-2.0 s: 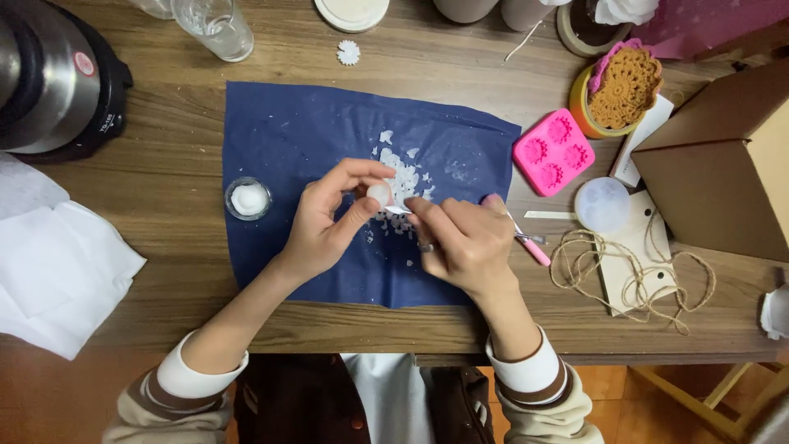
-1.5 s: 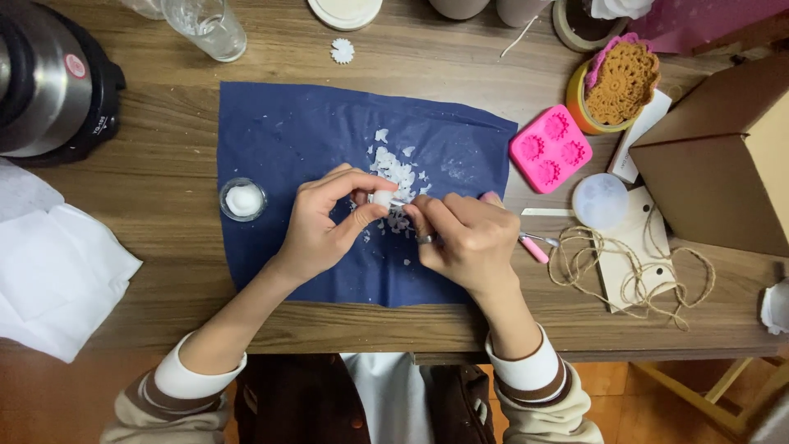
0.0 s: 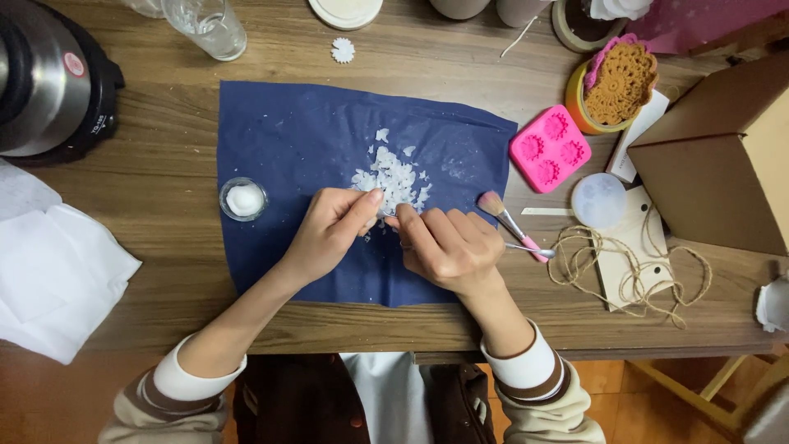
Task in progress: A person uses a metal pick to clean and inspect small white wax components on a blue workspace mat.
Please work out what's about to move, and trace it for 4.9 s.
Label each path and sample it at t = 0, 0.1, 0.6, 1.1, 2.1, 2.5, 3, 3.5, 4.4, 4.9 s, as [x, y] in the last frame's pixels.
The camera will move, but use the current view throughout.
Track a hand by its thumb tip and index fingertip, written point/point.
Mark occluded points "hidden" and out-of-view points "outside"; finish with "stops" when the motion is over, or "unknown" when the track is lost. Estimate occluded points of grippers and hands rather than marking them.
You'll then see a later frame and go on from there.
small round white wax piece: [371, 217] [370, 219] [369, 222] [366, 212] [387, 214] [387, 213] [379, 223] [376, 222] [334, 215] [367, 208]
thin metal pick: [464, 236] [462, 236] [462, 239] [472, 231] [474, 224] [477, 224] [474, 231] [480, 235] [476, 219] [452, 220]
left hand: [378, 191]/[353, 237] [380, 192]/[351, 240] [385, 193]/[348, 239] [367, 181]/[365, 235] [400, 224]/[397, 198] [396, 218]/[399, 200] [389, 218]/[395, 227] [376, 205]/[380, 245] [393, 204]/[393, 207] [355, 189]/[390, 158]
right hand: [411, 220]/[409, 217] [407, 222]/[405, 217] [404, 225]/[404, 219] [397, 238]/[421, 228] [417, 212]/[417, 212] [418, 208]/[420, 213] [410, 216]/[415, 215] [423, 226]/[428, 223] [412, 198]/[432, 212] [389, 218]/[393, 196]

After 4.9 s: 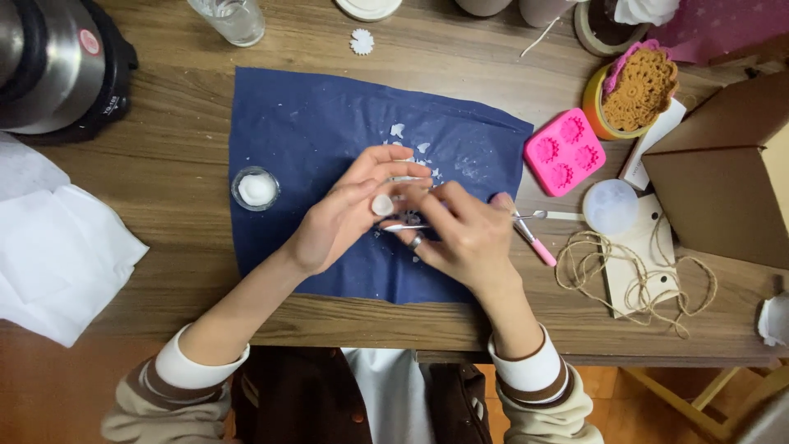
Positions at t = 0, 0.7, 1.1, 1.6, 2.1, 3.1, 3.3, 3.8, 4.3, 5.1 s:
small round white wax piece: [382, 205] [407, 218] [417, 221] [419, 235] [425, 243] [379, 202] [386, 205] [395, 210] [386, 223] [378, 210]
thin metal pick: [466, 221] [462, 237] [477, 242] [487, 254] [487, 260] [465, 232] [475, 226] [471, 237] [469, 238] [597, 211]
left hand: [373, 185]/[407, 155] [152, 180]/[156, 154] [131, 193]/[131, 135] [128, 182]/[137, 120] [212, 169]/[228, 121] [392, 212]/[392, 183] [398, 213]/[397, 186] [403, 213]/[406, 192] [398, 232]/[404, 221] [377, 215]/[404, 200]
right hand: [403, 215]/[408, 194] [401, 237]/[405, 211] [410, 235]/[418, 215] [417, 246]/[426, 227] [416, 258]/[424, 232] [416, 238]/[418, 202] [432, 206]/[426, 203] [424, 210]/[421, 206] [411, 226]/[405, 226] [599, 196]/[557, 182]

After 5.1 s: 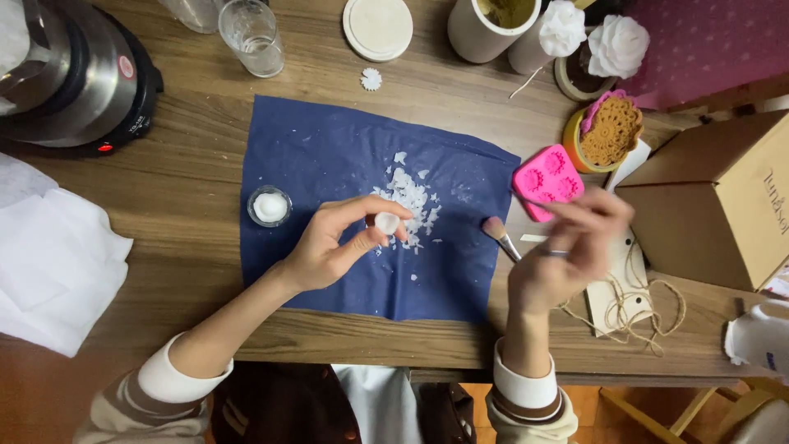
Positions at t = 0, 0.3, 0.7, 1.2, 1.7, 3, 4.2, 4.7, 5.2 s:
small round white wax piece: [386, 223] [384, 212] [372, 209] [390, 223] [392, 231] [391, 248] [391, 223] stops
thin metal pick: [579, 228] [544, 193] [523, 215] [462, 252] [481, 259] [448, 260] [480, 249] [487, 242] [492, 248]
left hand: [386, 228]/[410, 216] [375, 215]/[394, 199] [364, 207]/[388, 203] [394, 231]/[408, 213] [399, 239]/[413, 220] [392, 253]/[410, 243] [396, 232]/[406, 210] stops
right hand: [581, 215]/[545, 203] [621, 226]/[602, 217] [559, 265]/[551, 250] [432, 236]/[420, 237] [431, 237]/[421, 236] [404, 255]/[405, 251] [426, 230]/[423, 231] [439, 221]/[439, 220] [433, 220]/[438, 222]

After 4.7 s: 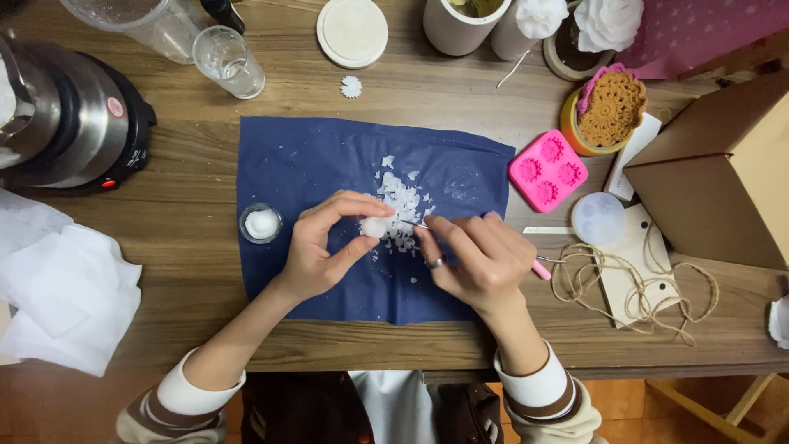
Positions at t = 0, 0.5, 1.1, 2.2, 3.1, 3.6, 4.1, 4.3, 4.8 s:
small round white wax piece: [374, 227] [376, 228] [381, 230] [386, 234] [385, 228] [384, 232] [380, 243] [376, 245] [365, 250]
thin metal pick: [475, 241] [481, 246] [469, 247] [476, 257] [475, 260] [476, 262] [475, 264] [474, 263] [465, 262]
left hand: [380, 235]/[386, 214] [382, 236]/[390, 217] [382, 232]/[391, 217] [391, 238]/[397, 220] [393, 243]/[399, 219] [388, 239]/[394, 234] [376, 232]/[388, 258] [371, 233]/[379, 270] [361, 234]/[367, 278]
right hand: [424, 223]/[425, 223] [419, 223]/[425, 225] [409, 234]/[412, 237] [414, 238]/[420, 236] [414, 236]/[422, 232] [424, 245]/[418, 236] [416, 250]/[414, 245] [414, 251]/[415, 253] [405, 259]/[405, 256]

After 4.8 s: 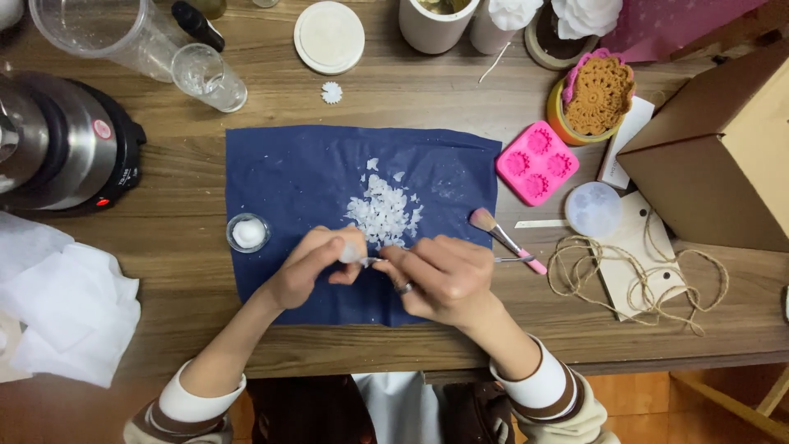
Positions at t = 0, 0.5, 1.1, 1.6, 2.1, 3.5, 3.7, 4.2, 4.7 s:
small round white wax piece: [349, 253] [348, 234] [370, 241] [368, 240] [363, 246] [364, 259] [363, 262] [365, 249] [371, 237]
left hand: [342, 237]/[353, 281] [343, 236]/[371, 237] [378, 247]/[381, 233] [357, 241]/[385, 251] [354, 229]/[369, 269] [359, 256]/[388, 243] [358, 254]/[388, 267] [369, 258]/[376, 255] [375, 244]/[379, 228]
right hand: [387, 260]/[389, 257] [385, 252]/[422, 256] [394, 238]/[402, 238] [392, 239]/[398, 243] [388, 241]/[394, 247] [375, 255]/[387, 263] [375, 259]/[387, 265] [386, 246]/[396, 254] [392, 233]/[401, 242]

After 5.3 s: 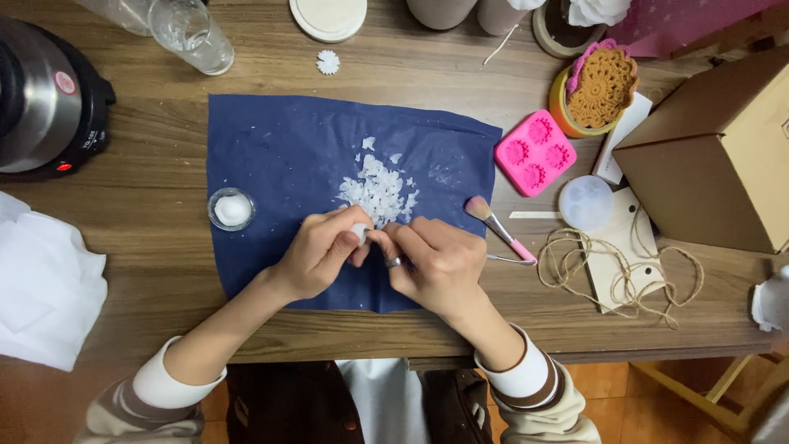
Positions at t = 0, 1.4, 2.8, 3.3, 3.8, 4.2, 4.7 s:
small round white wax piece: [359, 233] [359, 219] [361, 232] [354, 226] [355, 234] [340, 234] [357, 219]
thin metal pick: [451, 249] [461, 237] [451, 241] [449, 242] [445, 242] [436, 242] [454, 240]
left hand: [357, 230]/[367, 247] [363, 233]/[363, 202] [384, 240]/[370, 229] [371, 232]/[351, 252] [360, 228]/[340, 265] [332, 222]/[345, 261] [374, 220]/[374, 207]
right hand: [382, 230]/[389, 241] [395, 225]/[405, 230] [381, 231]/[395, 242] [379, 230]/[394, 243] [375, 233]/[388, 242] [376, 256]/[392, 258] [388, 226]/[392, 225]

